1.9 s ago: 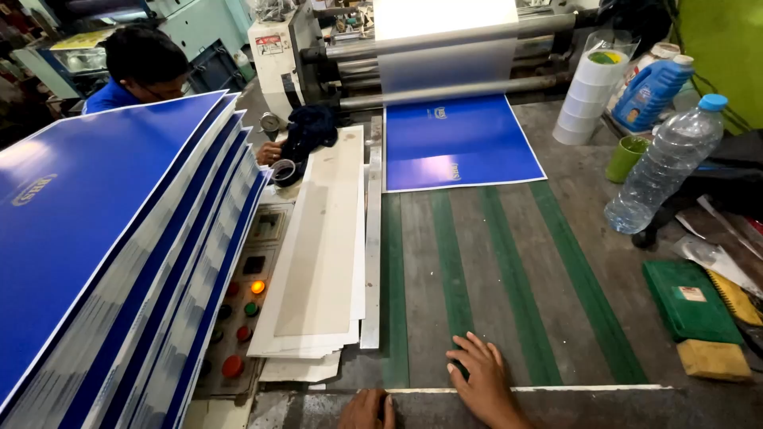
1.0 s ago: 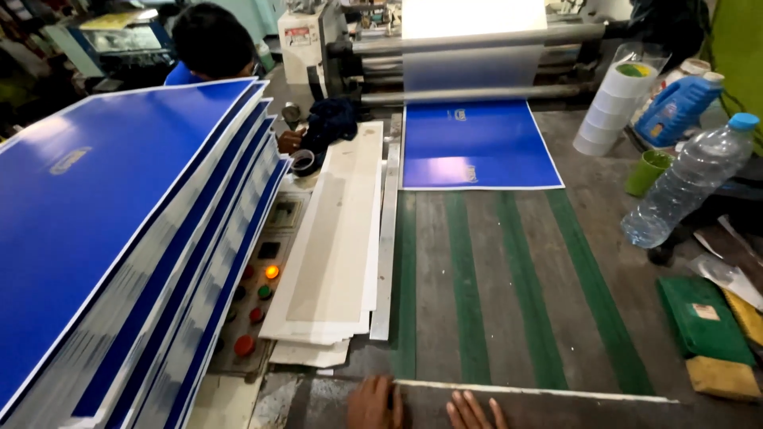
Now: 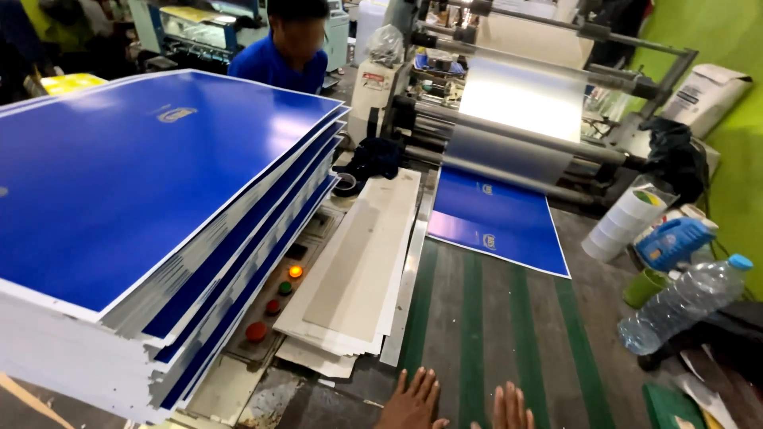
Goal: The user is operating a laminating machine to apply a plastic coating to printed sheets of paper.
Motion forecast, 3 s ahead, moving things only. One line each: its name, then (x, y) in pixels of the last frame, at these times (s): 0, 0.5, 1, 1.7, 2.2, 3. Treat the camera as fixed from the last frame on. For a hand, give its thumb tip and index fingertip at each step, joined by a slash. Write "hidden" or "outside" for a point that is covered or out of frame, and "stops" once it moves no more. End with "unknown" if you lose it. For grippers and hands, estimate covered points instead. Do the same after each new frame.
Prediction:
left hand: (446, 420)/(438, 376) (447, 420)/(436, 374) (450, 426)/(436, 382) (456, 421)/(446, 384) (456, 422)/(447, 377) (475, 404)/(450, 362)
right hand: (478, 410)/(500, 389) outside/(480, 410) outside/(505, 421) outside/(496, 415) outside (520, 278)/(543, 246)

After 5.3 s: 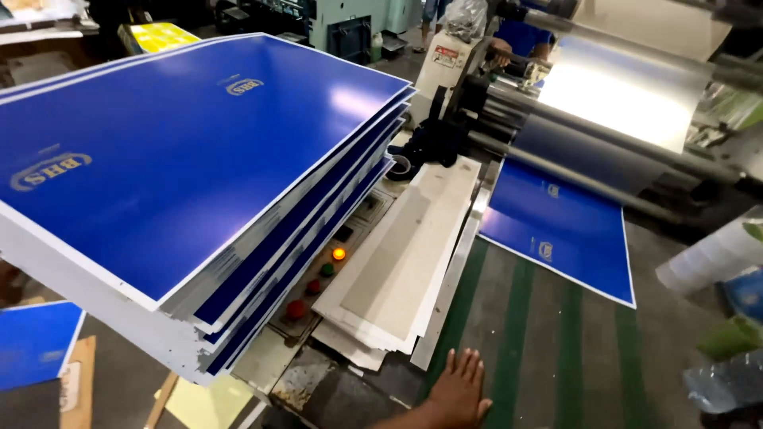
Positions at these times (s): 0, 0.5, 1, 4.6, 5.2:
blue printed sheet with gold logos: (185, 125) (185, 125) (148, 149) hidden hidden
left hand: (492, 397)/(481, 358) (317, 318)/(286, 277) (116, 324)/(90, 345) (312, 288)/(303, 271) (289, 295)/(275, 281)

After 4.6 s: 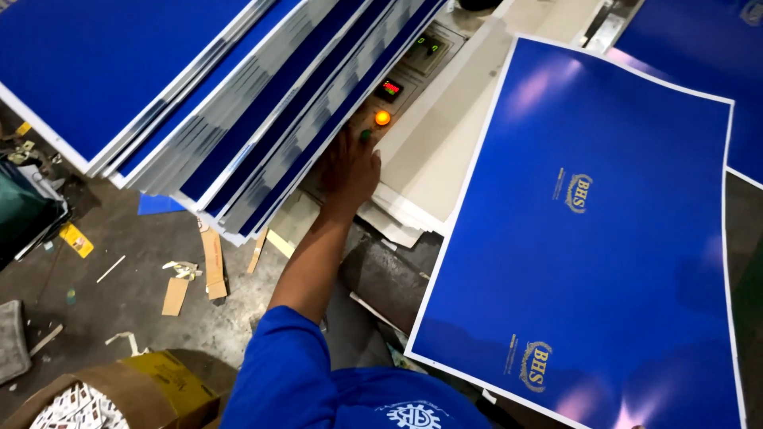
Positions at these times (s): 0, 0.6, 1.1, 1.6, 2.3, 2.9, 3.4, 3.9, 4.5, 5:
blue printed sheet with gold logos: hidden hidden (639, 258) (637, 259) (643, 260) (639, 262) (660, 268) (686, 277) (714, 286) (741, 262)
left hand: (377, 155)/(369, 133) (351, 160)/(337, 142) (350, 175)/(317, 160) (344, 178)/(309, 163) (344, 178)/(309, 164) (346, 179)/(311, 161) (346, 177)/(311, 161) (347, 177)/(312, 161) (348, 176)/(315, 161) (350, 175)/(319, 160)

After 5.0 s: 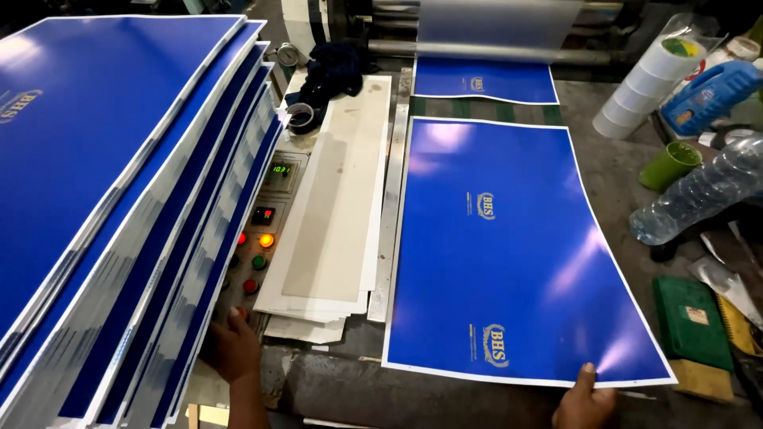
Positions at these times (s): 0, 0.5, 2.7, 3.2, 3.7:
blue printed sheet with gold logos: (507, 232) (500, 190) (571, 129) stops
blue printed sheet with gold logos: (48, 131) (48, 131) (48, 131) (48, 131) (169, 174)
right hand: (587, 364)/(595, 352) (564, 289)/(560, 285) (499, 340)/(494, 325) (494, 339)/(491, 325) (444, 353)/(433, 330)

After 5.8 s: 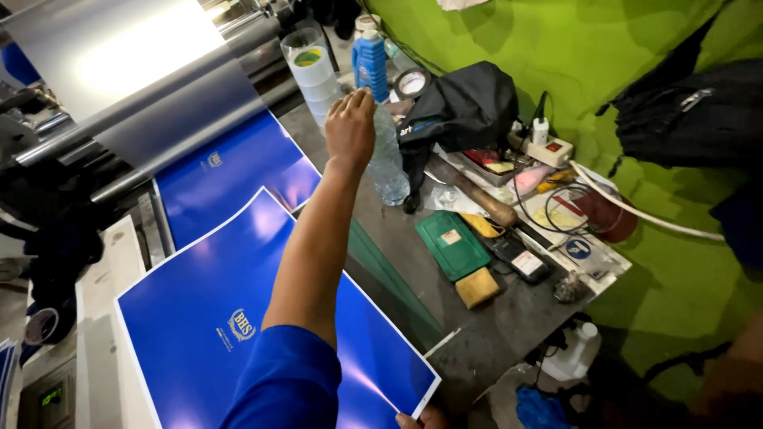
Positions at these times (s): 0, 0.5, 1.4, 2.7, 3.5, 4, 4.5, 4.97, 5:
blue printed sheet with gold logos: (268, 340) (287, 343) (304, 333) (297, 301) (186, 344) stops
left hand: (371, 106)/(369, 93) (350, 152)/(338, 154) outside outside outside outside outside outside outside
right hand: (404, 412)/(399, 392) (414, 395)/(410, 387) (450, 397)/(451, 367) (430, 354)/(431, 360) outside (260, 400)/outside outside/(200, 407) outside outside

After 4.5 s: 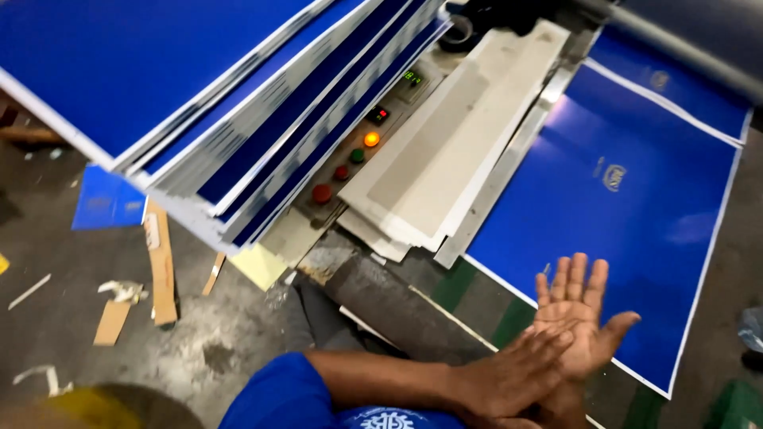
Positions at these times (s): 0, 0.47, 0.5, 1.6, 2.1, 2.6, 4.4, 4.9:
blue printed sheet with gold logos: (119, 42) (119, 42) (119, 42) (119, 42) (119, 42) (119, 42) (552, 189) hidden
left hand: (550, 425)/(569, 345) (408, 229)/(390, 201) (388, 225)/(372, 202) (328, 190)/(293, 178) (209, 145)/(141, 115) (145, 149)/(61, 88) (497, 288)/(494, 261) (332, 200)/(315, 187)
right hand: (633, 322)/(594, 259) (551, 360)/(506, 297) (551, 362)/(511, 299) (492, 351)/(487, 321) (482, 338)/(472, 320) (469, 335)/(460, 319) (552, 362)/(550, 355) unknown

